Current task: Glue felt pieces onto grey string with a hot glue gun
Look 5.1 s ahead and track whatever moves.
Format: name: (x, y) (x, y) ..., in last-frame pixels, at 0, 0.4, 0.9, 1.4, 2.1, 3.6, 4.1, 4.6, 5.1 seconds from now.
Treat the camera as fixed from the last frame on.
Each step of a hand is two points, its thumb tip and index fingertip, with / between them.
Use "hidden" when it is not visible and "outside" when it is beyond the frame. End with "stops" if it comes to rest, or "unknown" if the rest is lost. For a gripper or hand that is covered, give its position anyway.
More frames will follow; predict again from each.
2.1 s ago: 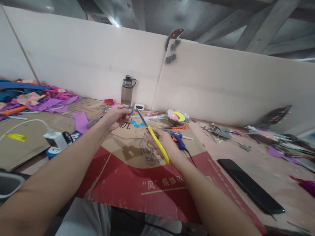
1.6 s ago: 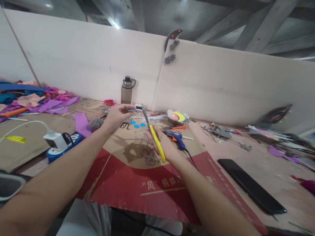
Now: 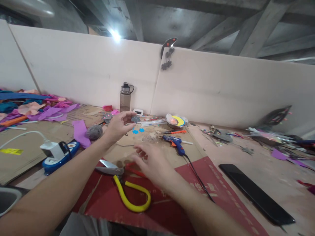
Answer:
scissors with yellow and red handles: (122, 180) (122, 180) (122, 180) (122, 180) (122, 180) hidden (148, 140) (149, 141) (152, 139)
small grey felt star: (134, 119) (147, 131) (149, 132) (144, 128) (143, 129) (122, 109) (132, 118) (137, 122) (138, 123)
left hand: (137, 125)/(137, 115) (147, 136)/(151, 123) (148, 134)/(149, 129) (143, 129)/(143, 126) (145, 132)/(146, 130) (123, 111)/(124, 110) (134, 119)/(133, 119) (139, 124)/(139, 123) (138, 124)/(138, 123)
right hand: (135, 156)/(133, 149) (151, 134)/(151, 137) (153, 135)/(153, 139) (162, 132)/(161, 136) (153, 133)/(153, 134) unknown

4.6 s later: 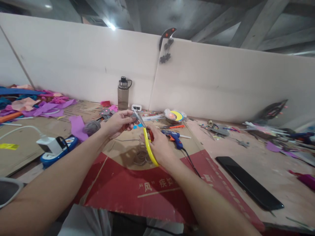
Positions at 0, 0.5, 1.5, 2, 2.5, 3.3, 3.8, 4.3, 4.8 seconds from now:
small grey felt star: (134, 116) (135, 117) (127, 111) (127, 112) (127, 112) (127, 110) (132, 115) stops
left hand: (136, 119)/(137, 118) (136, 118)/(136, 117) (128, 112)/(127, 113) (129, 112)/(127, 114) (129, 112)/(127, 114) (127, 112)/(126, 112) (133, 115)/(132, 116) stops
right hand: (143, 135)/(144, 132) (144, 132)/(143, 130) (140, 136)/(140, 139) unknown

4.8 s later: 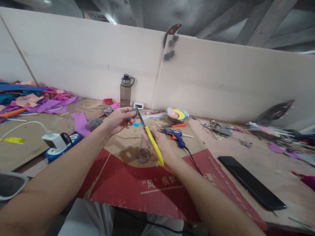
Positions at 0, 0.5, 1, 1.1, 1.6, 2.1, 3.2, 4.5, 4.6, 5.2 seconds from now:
scissors with yellow and red handles: (150, 133) (152, 133) (151, 135) (149, 140) (117, 170) (120, 169) (120, 169) (120, 169) (120, 169) (119, 172)
small grey felt star: (136, 113) (135, 113) (130, 109) (127, 108) (122, 104) (150, 128) (151, 127) (148, 122) (143, 119) (129, 102)
left hand: (137, 113)/(135, 115) (137, 113)/(134, 114) (133, 111)/(130, 112) (130, 109)/(129, 110) (122, 106)/(123, 104) (152, 130)/(151, 126) (151, 128)/(147, 129) (147, 125)/(148, 123) (145, 120)/(144, 119) (129, 103)/(127, 103)
right hand: (144, 136)/(144, 138) (144, 133)/(144, 134) (144, 135)/(144, 136) (144, 141)/(147, 140) (120, 188)/(120, 174) (154, 127)/(154, 124) (158, 122)/(153, 125) (156, 123)/(156, 122) (154, 125)/(154, 124) (133, 182)/(127, 168)

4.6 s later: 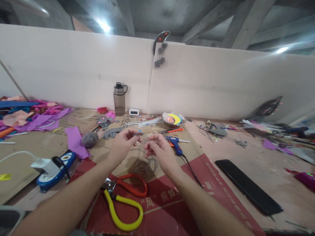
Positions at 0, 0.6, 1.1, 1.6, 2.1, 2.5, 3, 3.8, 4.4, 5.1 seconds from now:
scissors with yellow and red handles: (117, 193) (117, 195) (150, 147) (146, 147) (148, 147) (149, 147) (149, 146) (150, 147) (156, 141) (161, 138)
small grey felt star: (138, 134) (122, 120) (115, 119) (118, 122) (123, 123) (123, 124) (124, 123) (124, 123) (125, 125) (145, 142)
left hand: (140, 136)/(139, 134) (122, 121)/(120, 121) (118, 120)/(118, 120) (122, 124)/(119, 124) (126, 127)/(122, 127) (127, 126)/(122, 126) (127, 126)/(121, 126) (127, 126)/(120, 125) (129, 128)/(124, 127) (148, 146)/(144, 144)
right hand: (149, 141)/(149, 139) (132, 205)/(125, 189) (142, 158)/(143, 139) (150, 151)/(145, 140) (151, 149)/(148, 141) (153, 148)/(149, 139) (153, 147)/(150, 140) (155, 148)/(150, 141) (150, 145)/(150, 136) (151, 143)/(155, 135)

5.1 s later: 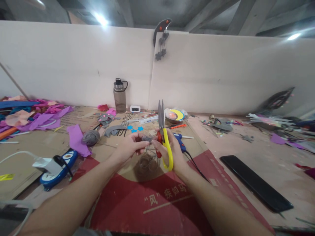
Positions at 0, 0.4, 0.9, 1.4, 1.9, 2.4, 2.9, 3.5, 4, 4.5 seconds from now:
scissors with yellow and red handles: (164, 135) (168, 135) (157, 142) (155, 144) (152, 145) (152, 144) (152, 145) (152, 145) (151, 146) (156, 141)
small grey felt star: (147, 139) (139, 132) (134, 127) (130, 122) (126, 121) stops
left hand: (150, 143)/(145, 141) (142, 134)/(140, 130) (137, 130)/(134, 122) (132, 126)/(129, 118) (129, 124)/(126, 114) (130, 125)/(129, 116) (130, 125)/(128, 116) (129, 125)/(128, 117) stops
right hand: (153, 140)/(157, 132) (158, 136)/(160, 131) (150, 146)/(150, 139) (149, 148)/(150, 147) (152, 148)/(150, 143) (156, 148)/(150, 140) (156, 148)/(151, 140) (152, 150)/(151, 144) (151, 151)/(150, 145) (152, 144)/(153, 145)

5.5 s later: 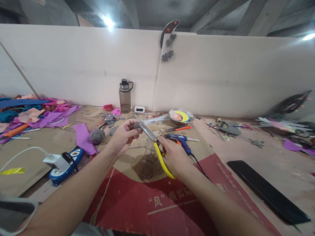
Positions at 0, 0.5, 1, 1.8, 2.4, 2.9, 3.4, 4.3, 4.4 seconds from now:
small grey felt star: (138, 127) (138, 126) (131, 120) (131, 121) (130, 122) (131, 123) (130, 121) (138, 124) (137, 124)
left hand: (140, 132)/(138, 123) (141, 131)/(138, 124) (133, 124)/(132, 122) (134, 127)/(133, 126) (134, 127)/(133, 126) (134, 127)/(133, 127) (134, 125)/(134, 125) (140, 129)/(139, 131) (139, 127)/(138, 129)

